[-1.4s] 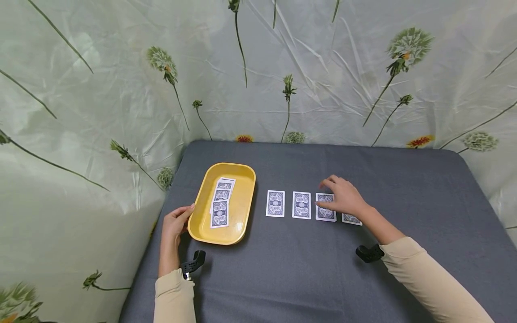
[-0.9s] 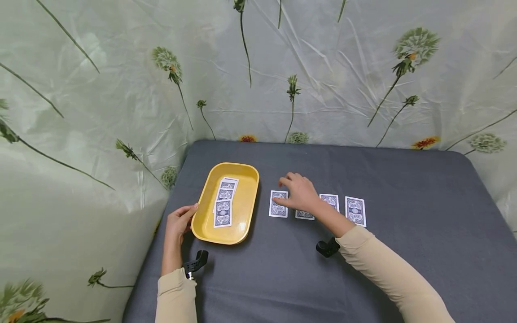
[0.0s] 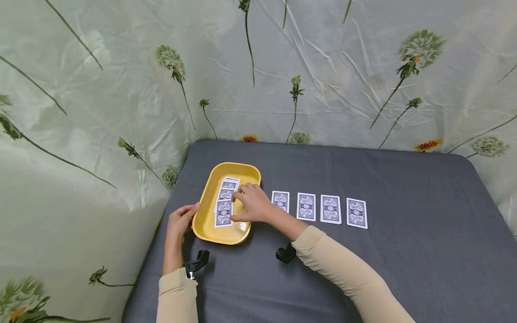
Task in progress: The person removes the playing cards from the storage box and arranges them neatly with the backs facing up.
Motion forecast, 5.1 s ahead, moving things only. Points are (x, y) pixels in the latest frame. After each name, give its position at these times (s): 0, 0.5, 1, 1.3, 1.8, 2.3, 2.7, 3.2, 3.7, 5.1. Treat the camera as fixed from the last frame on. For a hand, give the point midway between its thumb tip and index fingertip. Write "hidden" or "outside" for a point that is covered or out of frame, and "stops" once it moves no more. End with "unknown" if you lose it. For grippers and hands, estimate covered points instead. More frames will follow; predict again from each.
blue-backed playing card: (224, 214) (224, 214) (222, 213) (222, 214) (221, 212) (221, 219) (221, 219) (219, 215) (232, 202) (347, 199)
right hand: (229, 211) (221, 219) (214, 219) (214, 220) (216, 217) (219, 219) (219, 219) (216, 216) (229, 204) (346, 201)

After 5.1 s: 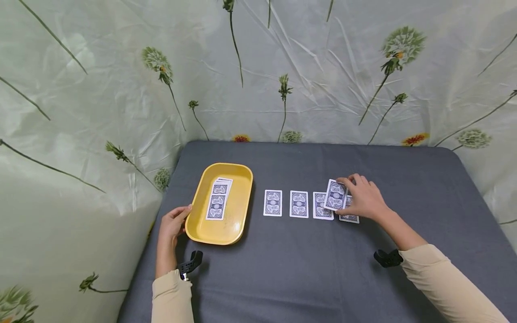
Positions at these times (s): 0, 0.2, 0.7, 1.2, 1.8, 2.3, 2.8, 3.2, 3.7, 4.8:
blue-backed playing card: (336, 196) (350, 197) (370, 209) (375, 212) stops
right hand: (336, 197) (350, 199) (370, 212) (375, 214) (373, 210) (345, 193) (285, 189) (246, 193) (216, 205) (210, 208)

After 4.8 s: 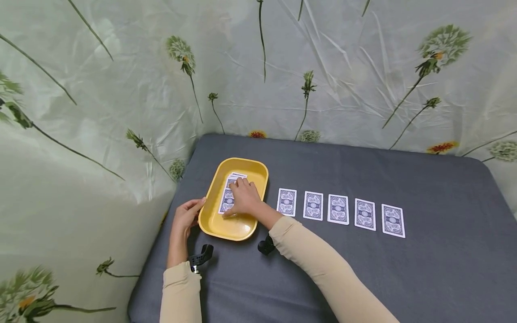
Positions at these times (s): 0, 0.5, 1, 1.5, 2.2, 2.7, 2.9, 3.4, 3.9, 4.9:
blue-backed playing card: (228, 201) (226, 204) (227, 206) (227, 197) (271, 184) (322, 184) (347, 186) (400, 197) (420, 204) (429, 227)
right hand: (224, 203) (225, 206) (225, 206) (225, 198) (269, 185) (321, 185) (348, 187) (401, 199) (419, 207) (427, 227)

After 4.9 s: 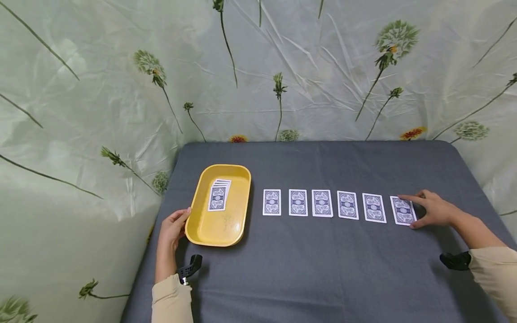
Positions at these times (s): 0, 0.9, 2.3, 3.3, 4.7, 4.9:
right hand: (403, 211) (390, 190) (242, 188) (214, 202) (211, 200) (207, 197)

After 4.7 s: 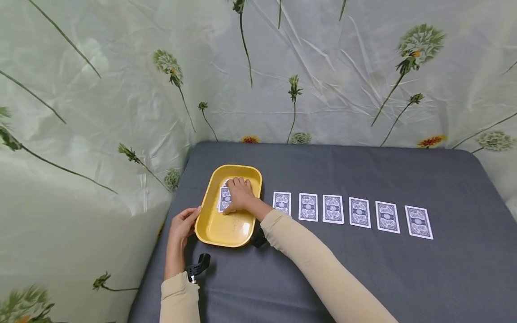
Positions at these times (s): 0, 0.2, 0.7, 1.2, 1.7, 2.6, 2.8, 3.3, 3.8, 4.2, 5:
blue-backed playing card: (225, 200) (223, 197) (229, 191) (270, 206) (282, 230) (281, 242) (280, 242) stops
right hand: (222, 200) (218, 196) (225, 191) (265, 207) (276, 230) (276, 244) (275, 244) (273, 244) (268, 235) (244, 218) (219, 202)

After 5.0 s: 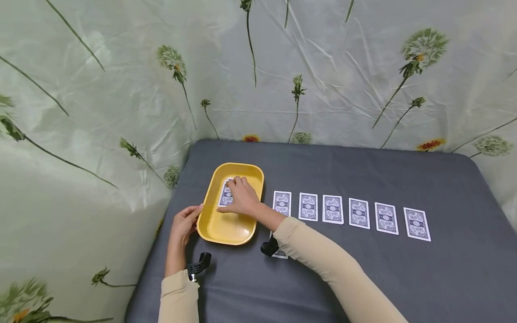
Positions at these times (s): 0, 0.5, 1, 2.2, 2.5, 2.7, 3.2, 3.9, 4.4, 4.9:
blue-backed playing card: (227, 195) (226, 194) (226, 195) (222, 190) (235, 187) (251, 187) (291, 200) (311, 246) stops
right hand: (220, 200) (222, 197) (222, 198) (217, 191) (231, 188) (245, 188) (286, 202) (306, 248) stops

